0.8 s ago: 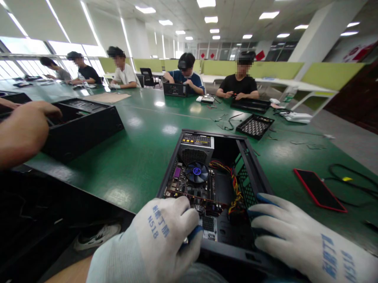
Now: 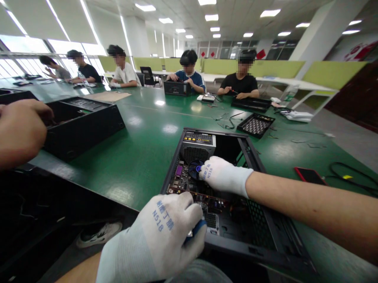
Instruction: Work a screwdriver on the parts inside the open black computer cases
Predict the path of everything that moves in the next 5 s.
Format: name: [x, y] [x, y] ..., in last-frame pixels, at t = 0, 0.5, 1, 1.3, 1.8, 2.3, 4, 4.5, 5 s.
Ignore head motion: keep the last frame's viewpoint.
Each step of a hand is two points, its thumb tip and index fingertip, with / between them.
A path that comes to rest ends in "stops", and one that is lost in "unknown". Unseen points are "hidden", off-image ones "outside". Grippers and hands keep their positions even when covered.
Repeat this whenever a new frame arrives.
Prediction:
black computer case with brown motherboard: [221, 195] [221, 192] [224, 195] [228, 195] [225, 195] [221, 193] [219, 194] [211, 188] [128, 153]
black cooler fan with blue label: [198, 170] [222, 164] [221, 159] [229, 161] [231, 161] [230, 163] [240, 159] [226, 159] hidden
left hand: [200, 223]/[193, 229] [200, 222]/[195, 229] [200, 220]/[194, 228] [199, 223]/[204, 219] [201, 180]/[205, 171] [197, 177]/[200, 171] [200, 182]/[204, 169] [210, 167]/[212, 162] [170, 203]/[172, 202]
right hand: [208, 178]/[207, 181] [229, 171]/[228, 170] [219, 157]/[223, 156] [226, 159]/[227, 157] [231, 161]/[231, 160] [230, 164]/[230, 161] [240, 160]/[241, 149] [252, 179]/[257, 162] unknown

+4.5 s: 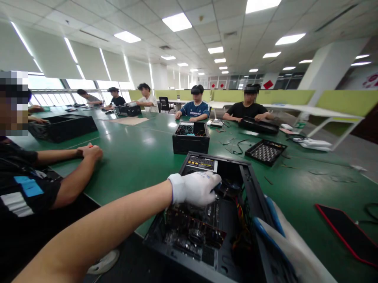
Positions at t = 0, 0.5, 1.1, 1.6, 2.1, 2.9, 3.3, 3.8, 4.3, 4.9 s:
black computer case with brown motherboard: [213, 216] [144, 176] [98, 148] stops
black computer case with green motherboard: [191, 138] [191, 138] [189, 138] [189, 140] [192, 169] [213, 215] [220, 223] [219, 223] [221, 222] [221, 225]
turquoise cooler fan: hidden hidden hidden [187, 136] [187, 136] [187, 136] [204, 197] [220, 196] [227, 183] [227, 185]
left hand: [212, 193]/[214, 188] [169, 227]/[172, 227] [167, 213]/[169, 218] [167, 212]/[169, 218] [164, 210]/[166, 215] [197, 248]/[185, 261] [195, 246]/[185, 258] [196, 243]/[185, 257] [194, 242]/[184, 257] [206, 210]/[209, 203]

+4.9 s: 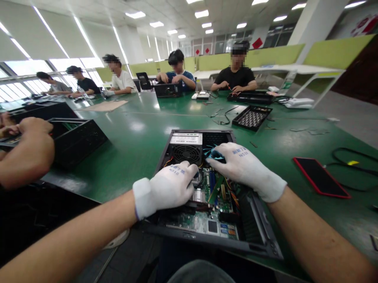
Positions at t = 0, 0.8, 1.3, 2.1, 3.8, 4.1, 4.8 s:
black computer case with green motherboard: [208, 193] [205, 191] [203, 191] [203, 191] hidden [111, 142] [64, 143]
turquoise cooler fan: [215, 156] [209, 156] [210, 156] [211, 156] [163, 135] stops

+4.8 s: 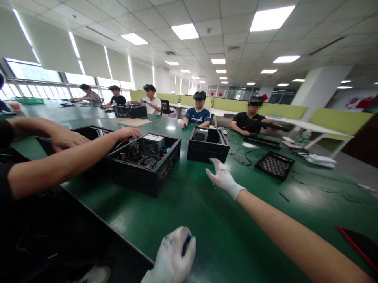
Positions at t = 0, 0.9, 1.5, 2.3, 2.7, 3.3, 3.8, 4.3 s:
black computer case with dark motherboard: [208, 145] [211, 158] [260, 219] [290, 262] [297, 276] [298, 277] [301, 277] [294, 271]
black cooler fan with green label: hidden hidden [236, 201] [236, 201] [230, 221] [242, 216] [259, 205] [274, 211]
left hand: [191, 238]/[191, 241] [191, 235]/[191, 240] [228, 239]/[224, 240] outside outside outside outside outside
right hand: [206, 169]/[211, 159] [214, 162]/[218, 158] outside/[279, 269] outside [239, 249]/[237, 235] [250, 240]/[245, 233] [258, 209]/[257, 208] [268, 206]/[264, 203]

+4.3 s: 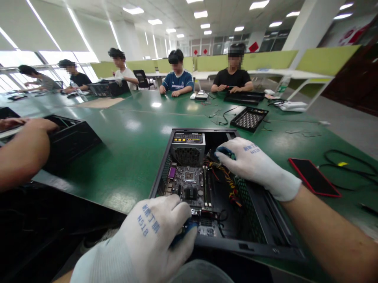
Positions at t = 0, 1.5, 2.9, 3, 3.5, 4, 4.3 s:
black computer case with dark motherboard: hidden [296, 167] [296, 170] [297, 170] [299, 175] [308, 173] [264, 189]
left hand: [190, 221]/[184, 229] [190, 177]/[192, 172] [190, 181]/[193, 172] [190, 180]/[193, 172] [191, 181]/[194, 171] [190, 185]/[195, 170] [202, 178]/[200, 167]
right hand: [216, 152]/[217, 151] [218, 157]/[219, 154] [219, 157]/[219, 153] [219, 157]/[219, 154] [219, 157]/[218, 154] [220, 157]/[219, 154] [231, 152]/[233, 137]

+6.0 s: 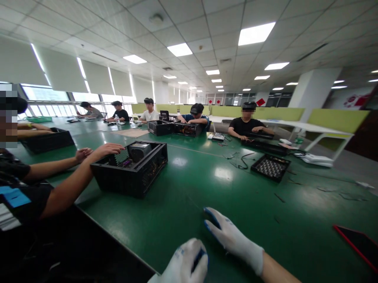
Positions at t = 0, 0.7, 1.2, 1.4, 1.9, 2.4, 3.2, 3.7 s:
wide black computer case with drive cage: [189, 129] [189, 129] [189, 129] [189, 129] [189, 129] [189, 129] [189, 129] [190, 151]
left hand: [200, 262]/[204, 253] [246, 223]/[242, 227] [244, 227]/[240, 230] [244, 228]/[240, 231] [245, 229]/[240, 230] [244, 229]/[239, 231] [210, 183]/[212, 178] [198, 155]/[195, 151]
right hand: [206, 220]/[206, 208] [250, 233]/[247, 221] [249, 234]/[245, 222] [249, 233]/[246, 221] [249, 235]/[246, 222] [249, 234]/[246, 222] [251, 230]/[247, 221] [249, 230]/[246, 220]

